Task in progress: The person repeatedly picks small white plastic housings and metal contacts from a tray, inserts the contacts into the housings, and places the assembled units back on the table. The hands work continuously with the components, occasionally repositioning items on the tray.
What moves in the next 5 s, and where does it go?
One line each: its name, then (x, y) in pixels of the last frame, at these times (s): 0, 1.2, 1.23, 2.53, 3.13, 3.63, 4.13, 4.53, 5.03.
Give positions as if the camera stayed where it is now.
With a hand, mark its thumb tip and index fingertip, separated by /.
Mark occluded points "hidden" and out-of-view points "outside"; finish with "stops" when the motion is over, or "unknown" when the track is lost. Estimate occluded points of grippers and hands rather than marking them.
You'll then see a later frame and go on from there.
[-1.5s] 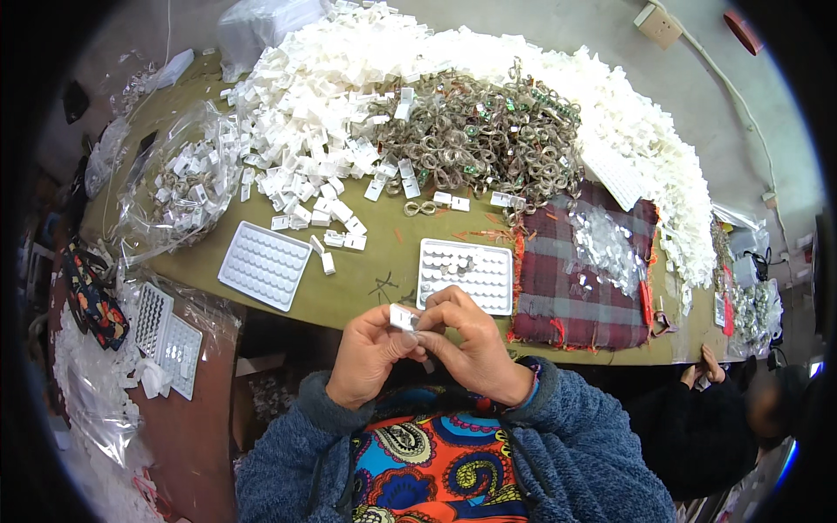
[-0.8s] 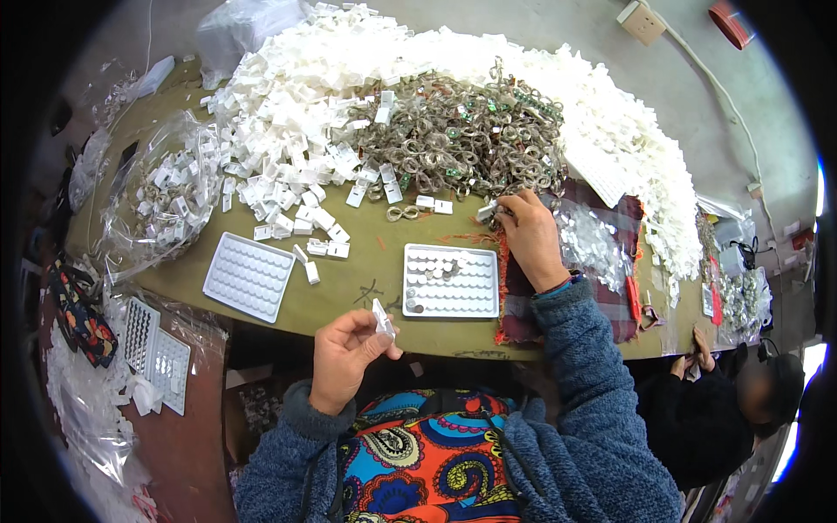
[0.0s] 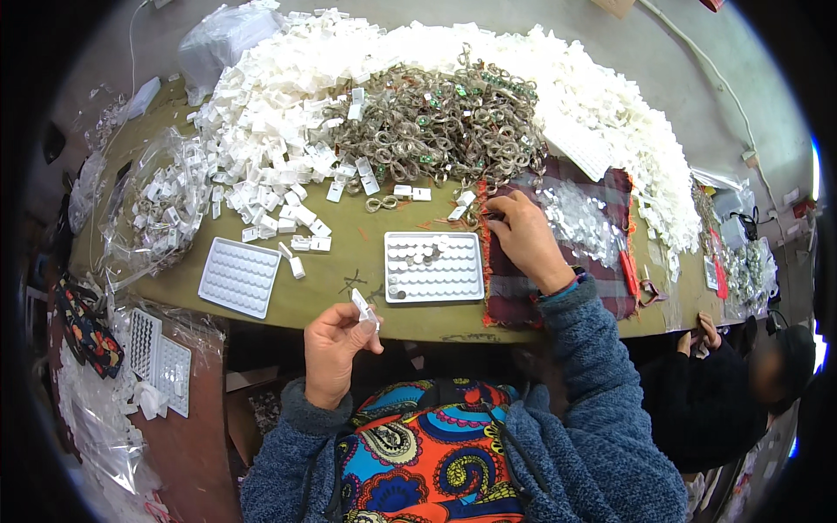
white hinged plastic housing: (364, 309) (389, 325) (385, 323) (400, 356) (379, 317) (381, 318) (365, 329) (369, 334) (372, 330)
coiled LED wire with circuit board: (481, 216) (427, 304) (427, 302) (410, 342) (397, 327) (396, 334) (432, 334) (426, 340) (422, 330)
left hand: (370, 323)/(371, 314) (394, 341)/(396, 322) (390, 339)/(393, 322) (389, 349)/(394, 333) (383, 332)/(389, 315) (373, 328)/(384, 316) (382, 338)/(370, 326) (387, 339)/(373, 329) (380, 338)/(383, 326)
right hand: (493, 219)/(492, 209) (427, 296)/(418, 290) (428, 294)/(420, 286) (412, 338)/(405, 340) (403, 327)/(399, 325) (394, 345)/(397, 331) (409, 336)/(405, 328) (405, 337)/(408, 334) (405, 347)/(404, 339)

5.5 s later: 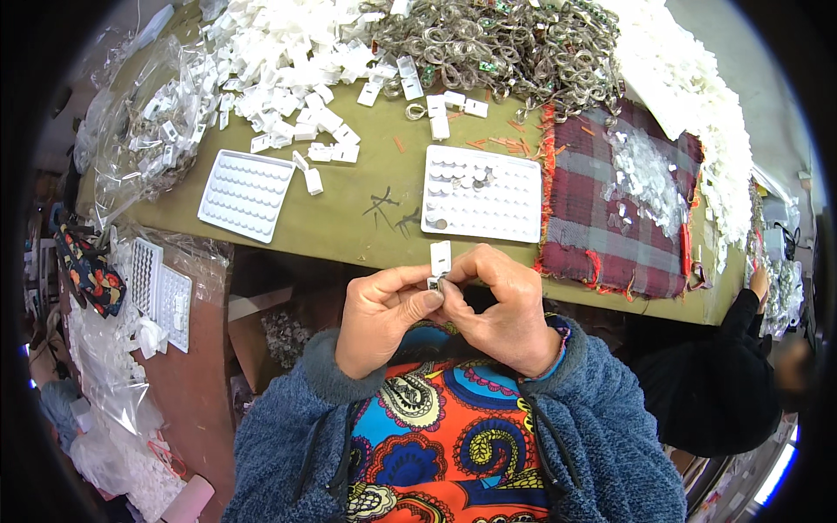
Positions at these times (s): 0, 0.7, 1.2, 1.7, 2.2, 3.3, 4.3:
white hinged plastic housing: (439, 265) (393, 230) (399, 229) (419, 244) (404, 246) (424, 257) (419, 282)
coiled LED wire with circuit board: (448, 261) (429, 245) (431, 248) (433, 262) (435, 277) (440, 290) hidden
silver button cell battery: (441, 224) (440, 220) (437, 222) (417, 250) hidden hidden hidden
left hand: (436, 293)/(444, 270) (390, 247)/(402, 227) (392, 249)/(405, 231) (404, 261)/(424, 243) (404, 262)/(414, 250) (414, 275)/(428, 256) (408, 270)/(435, 277)
right hand: (443, 288)/(457, 283) (452, 224)/(457, 213) (453, 230)/(444, 214) (449, 266)/(434, 237) (462, 216)/(454, 187) (440, 276)/(425, 258) (428, 300)/(429, 282)

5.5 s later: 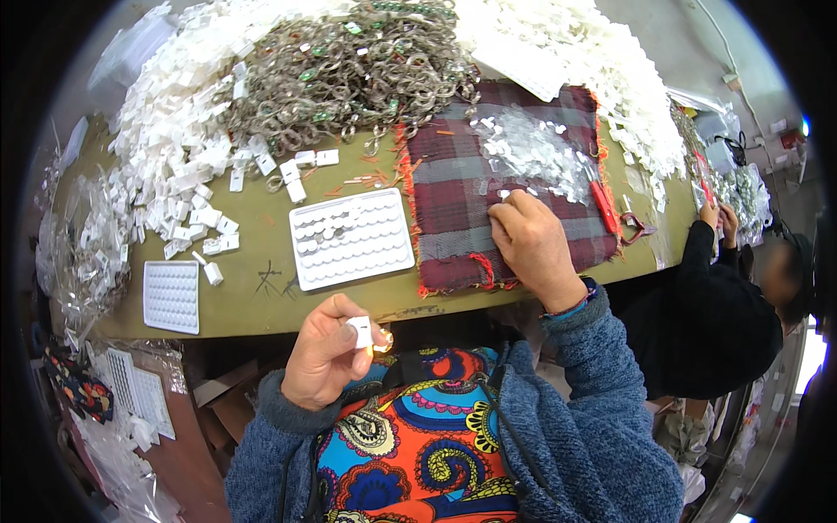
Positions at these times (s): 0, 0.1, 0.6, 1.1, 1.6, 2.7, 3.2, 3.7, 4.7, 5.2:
white hinged plastic housing: (360, 332) (362, 330) (326, 331) (331, 327) (311, 316) (262, 298) (265, 304) (266, 324) (282, 342) (279, 342)
white hinged plastic housing: (293, 180) (293, 180) (293, 180) (293, 180) (293, 180) (272, 274) (279, 279) (277, 300) (300, 317) (295, 316)
coiled LED wire with circuit board: (382, 340) (385, 334) (367, 338) (349, 341) (328, 326) hidden hidden hidden hidden hidden
coiled LED wire with circuit board: (275, 183) (275, 183) (275, 183) (275, 183) (275, 183) (292, 179) (299, 253) (309, 299) (310, 341) (301, 329)
left hand: (348, 325)/(358, 313) (350, 325)/(361, 312) (307, 332)/(328, 313) (312, 326)/(332, 311) (299, 316)/(317, 302) (262, 289)/(276, 261) (261, 294)/(288, 273) (268, 316)/(290, 293) (300, 340)/(303, 310) (303, 335)/(300, 309)
right hand: (498, 216)/(497, 208) (496, 212)/(494, 209) (347, 325)/(338, 321) (349, 320)/(344, 313) (335, 209)/(338, 198) (311, 182)/(312, 169) (302, 260)/(307, 263) (344, 303)/(335, 284) (316, 347)/(319, 335) (314, 329)/(313, 327)

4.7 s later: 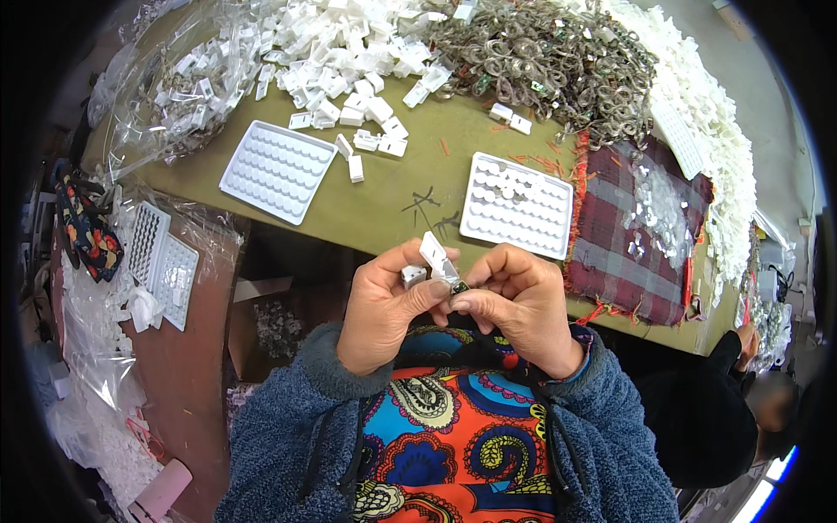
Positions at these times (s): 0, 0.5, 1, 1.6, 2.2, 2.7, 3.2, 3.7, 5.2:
white hinged plastic housing: (413, 276) (405, 275) (407, 276) (400, 282) (408, 270) (420, 283) (426, 263) (425, 250) (404, 245)
white hinged plastic housing: (439, 259) (430, 255) (441, 260) (431, 272) (435, 258) (466, 267) (471, 250) (464, 234) (442, 228)
coiled LED wire with circuit board: (459, 289) (448, 271) (452, 279) (501, 299) (493, 282) (478, 296) (485, 282) (487, 268) (471, 257)
left hand: (443, 283)/(451, 253) (443, 278)/(445, 251) (435, 275)/(447, 257) (449, 286)/(438, 270) (432, 266)/(447, 253) (457, 287)/(462, 270) (459, 272)/(465, 258) (452, 250)/(463, 238) (438, 242)/(445, 238)
right hand: (459, 297)/(465, 286) (459, 278)/(457, 275) (452, 296)/(455, 273) (468, 296)/(471, 286) (465, 285)/(469, 269) (484, 271)/(489, 263) (523, 222)/(519, 201) (519, 218)/(507, 197) (498, 244)/(490, 198)

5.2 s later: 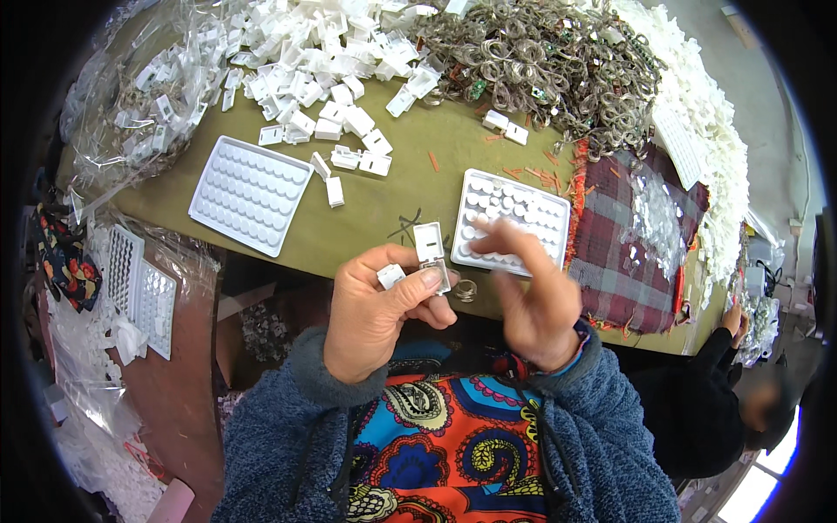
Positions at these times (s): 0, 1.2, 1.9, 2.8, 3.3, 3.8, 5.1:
white hinged plastic housing: (391, 276) (402, 295) (423, 313) (575, 319) (588, 318) (537, 298) (344, 280)
white hinged plastic housing: (432, 256) (449, 267) (462, 304) (586, 327) (601, 332) (565, 304) (384, 272)
coiled LED wire with circuit board: (464, 290) (462, 309) (484, 345) (569, 350) (603, 351) hidden (403, 284)
left hand: (428, 272)/(435, 266) (436, 293)/(444, 275) (461, 318)/(464, 309) (591, 318)/(579, 319) (607, 318)/(597, 317) (557, 298)/(563, 287) (367, 272)/(385, 252)
right hand: (492, 271)/(486, 227) (462, 292)/(468, 279) (484, 308)/(481, 294) (579, 346)/(603, 331) (617, 267)/(622, 259) (601, 301)/(601, 297) (410, 252)/(403, 239)

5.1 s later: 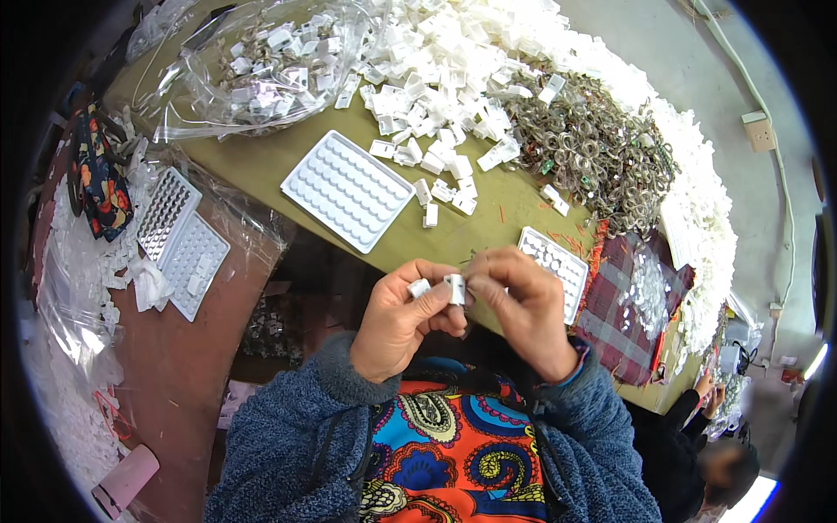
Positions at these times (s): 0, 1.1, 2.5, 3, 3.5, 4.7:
white hinged plastic housing: (418, 288) (444, 281) (479, 269) (473, 302) (467, 336) (473, 313)
white hinged plastic housing: (454, 289) (456, 281) hidden hidden (481, 339) (485, 313)
white hinged plastic housing: (428, 205) (475, 278) (500, 261) (471, 250) (503, 346) (508, 307)
coiled LED wire with circuit board: hidden (587, 231) (557, 213) (516, 256) (502, 309) (511, 328)
left hand: (444, 285)/(456, 273) (473, 288)/(473, 280) (499, 268)/(517, 263) (465, 258)/(489, 254) (502, 354)/(500, 332) (500, 319)/(505, 303)
right hand: (477, 278)/(474, 266) (588, 234)/(587, 226) (572, 223)/(580, 223) (532, 293)/(540, 284) (522, 321)/(519, 314) (511, 338)/(522, 329)

